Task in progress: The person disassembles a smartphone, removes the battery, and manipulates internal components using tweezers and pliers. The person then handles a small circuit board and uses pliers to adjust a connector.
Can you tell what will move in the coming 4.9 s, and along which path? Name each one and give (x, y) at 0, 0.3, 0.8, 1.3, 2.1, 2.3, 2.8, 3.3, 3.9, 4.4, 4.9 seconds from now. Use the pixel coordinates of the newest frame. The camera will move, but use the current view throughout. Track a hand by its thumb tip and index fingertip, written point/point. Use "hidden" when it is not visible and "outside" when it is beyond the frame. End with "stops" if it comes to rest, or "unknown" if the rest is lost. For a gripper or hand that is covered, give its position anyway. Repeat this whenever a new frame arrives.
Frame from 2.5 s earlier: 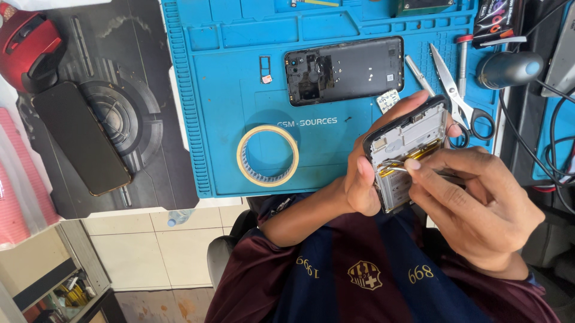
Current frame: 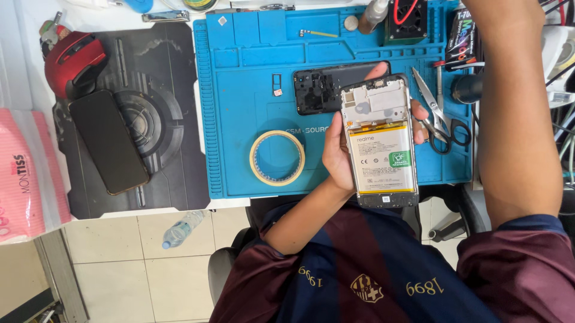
opened smartphone with exposed battery: (381, 144) (378, 143) (391, 139) (399, 136) (405, 149) (405, 148) (408, 152) (411, 153) (415, 149) (412, 142) (414, 133)
curved silver tweezers: hidden hidden (441, 157) (417, 160) (432, 153) (433, 151) (440, 150) (447, 147) (452, 141) (430, 155) (417, 173)
left hand: (333, 108)/(381, 76) (332, 109)/(380, 77) (341, 114)/(391, 80) (347, 127)/(393, 81) (358, 133)/(416, 91) (359, 134)/(418, 91) (366, 137)/(421, 108) (376, 135)/(427, 115) (375, 124)/(434, 92) (366, 122)/(425, 87) (367, 136)/(413, 83)

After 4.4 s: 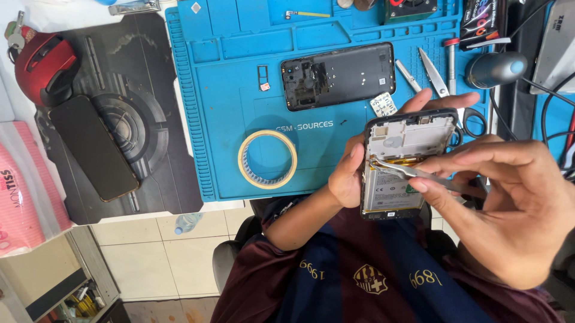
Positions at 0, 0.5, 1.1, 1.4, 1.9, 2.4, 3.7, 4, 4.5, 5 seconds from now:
opened smartphone with exposed battery: (402, 164) (403, 157) (391, 157) (392, 160) (391, 158) (389, 160) (375, 149) stops
curved silver tweezers: (424, 178) (409, 194) (381, 206) (383, 207) (380, 204) (383, 205) (363, 197) (362, 198) (361, 208) (360, 211)
left hand: (349, 141)/(421, 97) (349, 159)/(403, 96) (339, 175)/(369, 108) (338, 176)/(369, 111) (334, 175)/(363, 108) (333, 176)/(362, 112) (315, 167)/(325, 99) (317, 169)/(327, 99) (322, 174)/(334, 106) (326, 173)/(335, 106)
right hand: (423, 182)/(468, 155) (410, 194)/(452, 172) (382, 206)/(420, 199) (392, 206)/(425, 197) (384, 205)/(423, 202) (388, 203)/(427, 198) (365, 199)/(402, 196) (364, 200)/(401, 195) (364, 207)/(398, 207) (363, 210)/(396, 212)

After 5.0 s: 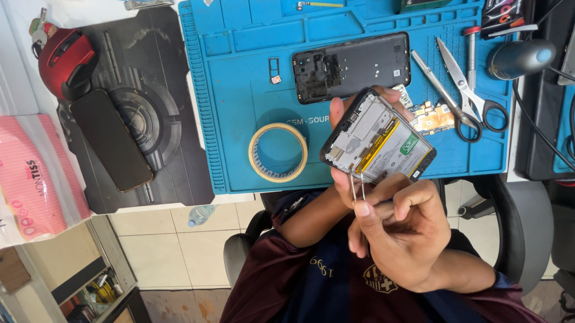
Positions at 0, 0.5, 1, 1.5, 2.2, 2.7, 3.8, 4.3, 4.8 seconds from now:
opened smartphone with exposed battery: (378, 145) (381, 148) (382, 151) (384, 152) (389, 155) (389, 155) (394, 140) stops
curved silver tweezers: (362, 206) (365, 213) (368, 221) (363, 229) (364, 235) (372, 239) (432, 172) (411, 173) (410, 165)
left hand: (327, 168)/(336, 100) (327, 142)/(382, 113) (330, 153)/(376, 114) (335, 151)/(383, 112) (347, 143)/(389, 118) (346, 137)/(391, 118) (341, 147)/(379, 85) (346, 149)/(386, 83) (347, 147)/(387, 79)
right hand: (365, 206)/(398, 208) (366, 211)/(401, 211) (369, 215)/(401, 213) (365, 216)/(399, 217) (372, 219)/(400, 214) (376, 221)/(404, 214) (383, 166)/(397, 136) (396, 148)/(380, 139) (396, 146)/(386, 138)

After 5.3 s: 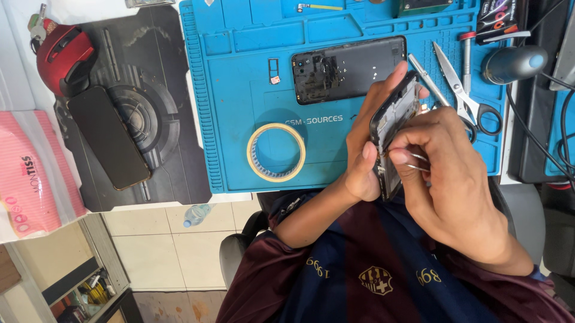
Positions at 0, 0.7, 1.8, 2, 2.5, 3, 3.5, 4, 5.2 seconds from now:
opened smartphone with exposed battery: (395, 135) (395, 125) (405, 129) (406, 128) (405, 127) (303, 111) (285, 118) (301, 125) (315, 132)
curved silver tweezers: (422, 164) (442, 169) (437, 182) (438, 180) (437, 180) (396, 167) (370, 170) stops
left hand: (366, 145)/(397, 75) (359, 149)/(341, 76) (382, 182)/(318, 113) (381, 183)/(319, 114) (379, 179)/(316, 114) (247, 175)/(200, 126) (238, 169)/(193, 115) (262, 175)/(219, 107) (274, 174)/(235, 112)
right hand: (395, 151)/(402, 141) (409, 163)/(428, 121) (402, 178)/(414, 171) (405, 182)/(412, 171) (407, 181)/(420, 173) (373, 170)/(372, 160) (371, 47)/(356, 25) outside (322, 1)/outside

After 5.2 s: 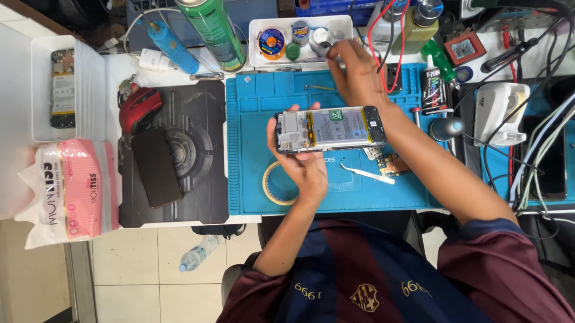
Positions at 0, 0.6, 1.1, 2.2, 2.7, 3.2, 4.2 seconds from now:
opened smartphone with exposed battery: (330, 128) (335, 128) (346, 135) (383, 151) (383, 155) (385, 159) (385, 153)
thin dark pry tool: hidden hidden hidden (417, 188) (425, 190) (422, 202) (415, 198)
left hand: (301, 155)/(274, 117) (300, 150)/(278, 113) (326, 161)/(298, 119) (371, 195)/(330, 141) (373, 198)/(330, 143) (372, 207)/(330, 150) (372, 196)/(329, 143)
right hand: (331, 62)/(334, 58) (448, 20)/(457, 18) (435, 9)/(438, 12) (398, 188)/(417, 176) (407, 190)/(421, 175) (404, 207)/(423, 185) (395, 193)/(420, 180)

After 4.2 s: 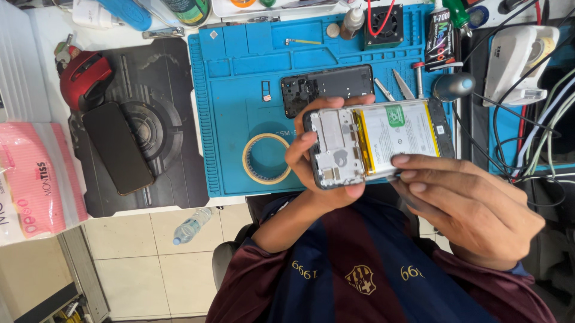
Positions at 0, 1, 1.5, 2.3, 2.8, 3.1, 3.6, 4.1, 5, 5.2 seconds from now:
opened smartphone with exposed battery: (377, 144) (364, 125) (363, 126) (365, 129) (366, 129) (369, 128) (367, 126) (367, 124) stops
thin dark pry tool: (411, 196) (400, 164) (403, 153) (401, 157) (401, 155) (413, 149) (400, 154) (405, 144) (394, 155) (394, 161)
left hand: (362, 192)/(310, 133) (349, 168)/(303, 111) (350, 170)/(306, 110) (350, 174)/(308, 112) (352, 173)/(312, 111) (356, 172)/(316, 112) (354, 171)/(312, 109) (354, 166)/(313, 106) (350, 165)/(309, 103) (347, 168)/(306, 107)
right hand: (388, 188)/(418, 176) (377, 157)/(398, 146) (383, 151)/(395, 141) (385, 159)/(393, 147) (386, 154)/(394, 143) (390, 156)/(393, 140) (382, 153)/(397, 140) (382, 151)/(387, 137) (375, 148)/(386, 138) (370, 149)/(383, 142)

